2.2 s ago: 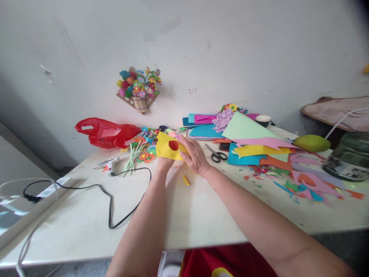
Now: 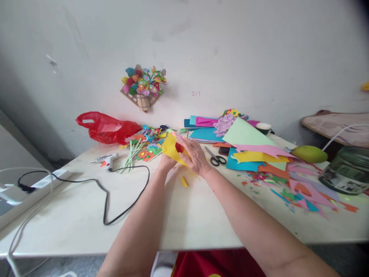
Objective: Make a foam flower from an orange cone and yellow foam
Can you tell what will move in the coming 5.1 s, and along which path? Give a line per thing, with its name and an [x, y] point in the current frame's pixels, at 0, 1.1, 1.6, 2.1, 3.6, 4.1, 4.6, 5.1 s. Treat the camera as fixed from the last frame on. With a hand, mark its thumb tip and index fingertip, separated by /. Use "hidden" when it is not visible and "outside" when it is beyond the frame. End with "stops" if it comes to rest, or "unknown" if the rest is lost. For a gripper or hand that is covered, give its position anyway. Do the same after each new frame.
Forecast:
yellow foam sheet with orange cone: [174, 149] [170, 149] [174, 142] [172, 143] hidden [168, 140] [164, 139] [165, 143]
left hand: [181, 152]/[182, 145] [176, 149]/[178, 144] [176, 148]/[173, 144] [186, 147]/[175, 145] unknown
right hand: [180, 154]/[177, 138] [176, 164]/[171, 147] [180, 151]/[180, 142] [187, 143]/[184, 141] [195, 134]/[194, 138] [211, 132]/[208, 144] [204, 139]/[202, 149] [179, 161]/[178, 158]

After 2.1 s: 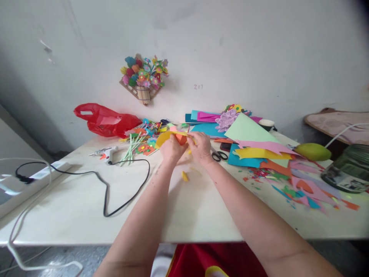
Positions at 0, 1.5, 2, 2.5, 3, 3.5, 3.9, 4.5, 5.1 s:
yellow foam sheet with orange cone: [173, 137] hidden [169, 133] [165, 132] [166, 136] [168, 137] [165, 136] [164, 136] [170, 130]
right hand: [188, 137]/[185, 135] [197, 128]/[197, 132] [214, 127]/[210, 139] [206, 134]/[204, 144] [180, 156]/[179, 152] [173, 152]/[177, 155] [186, 145]/[187, 149] [225, 133]/[221, 137] [179, 154]/[181, 156]

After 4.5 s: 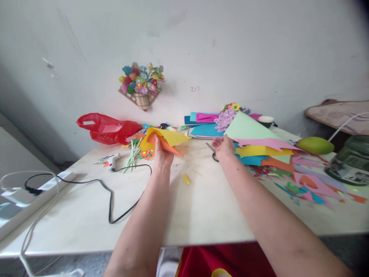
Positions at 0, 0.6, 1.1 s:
yellow foam sheet with orange cone: [163, 140] [169, 134] [165, 133]
left hand: [157, 135]/[163, 134] [172, 135]/[169, 133] [167, 136]/[162, 134]
right hand: [224, 133]/[220, 138] [179, 157]/[181, 159] [178, 182]/[172, 171]

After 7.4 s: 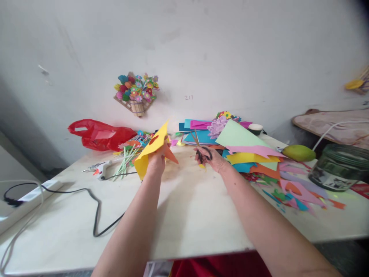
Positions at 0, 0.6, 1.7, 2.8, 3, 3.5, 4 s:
yellow foam sheet with orange cone: [155, 149] [166, 141] [172, 139] [162, 140] [161, 142] [152, 147] [156, 149]
black-handled scissors: [201, 151] [192, 150] [197, 146] [196, 151] [188, 154] [176, 172] [172, 164]
left hand: [162, 142]/[159, 137] [171, 135]/[171, 132] [161, 125]/[156, 132] [142, 143]/[143, 137] [144, 148]/[145, 142] [140, 153]/[143, 143] [150, 156]/[152, 146]
right hand: [199, 148]/[195, 151] [184, 151]/[187, 149] [189, 148]/[192, 144] [188, 146]/[191, 149] [179, 153]/[184, 154] [171, 168]/[171, 175] [166, 159]/[166, 167]

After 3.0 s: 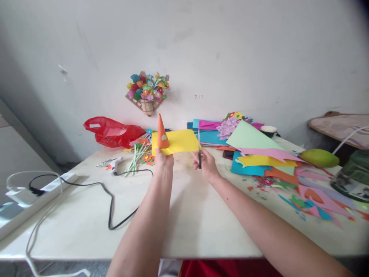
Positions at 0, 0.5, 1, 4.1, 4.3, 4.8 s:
yellow foam sheet with orange cone: [172, 141] [163, 146] [167, 148] stops
black-handled scissors: [199, 154] [188, 171] [183, 163] [184, 164] [185, 163] [186, 160]
left hand: [155, 147]/[156, 141] [151, 151]/[154, 142] [160, 154]/[163, 144] [171, 153]/[169, 147] [173, 152]/[168, 146] [174, 151]/[168, 144]
right hand: [191, 152]/[195, 154] [182, 167]/[182, 174] [178, 158]/[177, 166] [177, 166]/[182, 154] [178, 163]/[183, 155] [184, 163]/[187, 151]

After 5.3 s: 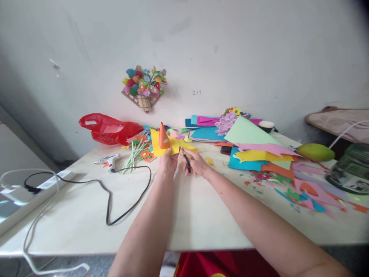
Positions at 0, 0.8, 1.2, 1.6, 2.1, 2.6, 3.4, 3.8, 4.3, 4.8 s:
yellow foam sheet with orange cone: [165, 143] [169, 141] [169, 141] [169, 141] [166, 142] [168, 143] [169, 142] [169, 148] [170, 151] [171, 152]
black-handled scissors: [186, 158] [192, 156] [191, 156] [191, 156] [189, 157] [192, 156] [194, 152] [195, 154] [200, 155] [200, 154]
left hand: [172, 148]/[167, 141] [176, 148]/[173, 141] [176, 148]/[174, 143] [175, 148]/[173, 143] [169, 149]/[167, 140] [171, 150]/[171, 140] [162, 144]/[165, 139] [165, 144]/[166, 143] [167, 147]/[167, 143] [168, 148]/[169, 144]
right hand: [180, 157]/[180, 149] [187, 150]/[186, 157] [186, 151]/[189, 159] [183, 154]/[188, 158] [181, 157]/[185, 149] [188, 151]/[186, 158] [188, 152]/[189, 155] [189, 156]/[191, 157] [194, 154]/[199, 161] [195, 153]/[196, 159]

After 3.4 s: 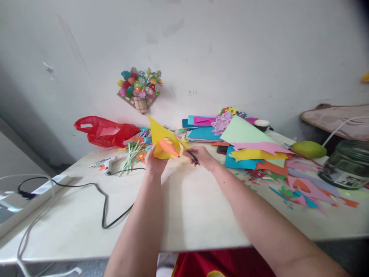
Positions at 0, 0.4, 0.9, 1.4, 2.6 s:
yellow foam sheet with orange cone: [165, 143] [165, 149] [166, 152] [167, 153] [165, 152]
left hand: [157, 145]/[160, 141] [161, 145]/[162, 144] [163, 148]/[163, 144] [164, 149]/[165, 146] [162, 151]/[163, 149]
right hand: [183, 153]/[185, 156] [185, 157]/[187, 158] [189, 155]/[195, 161] [190, 154]/[192, 159] [191, 157]/[190, 158]

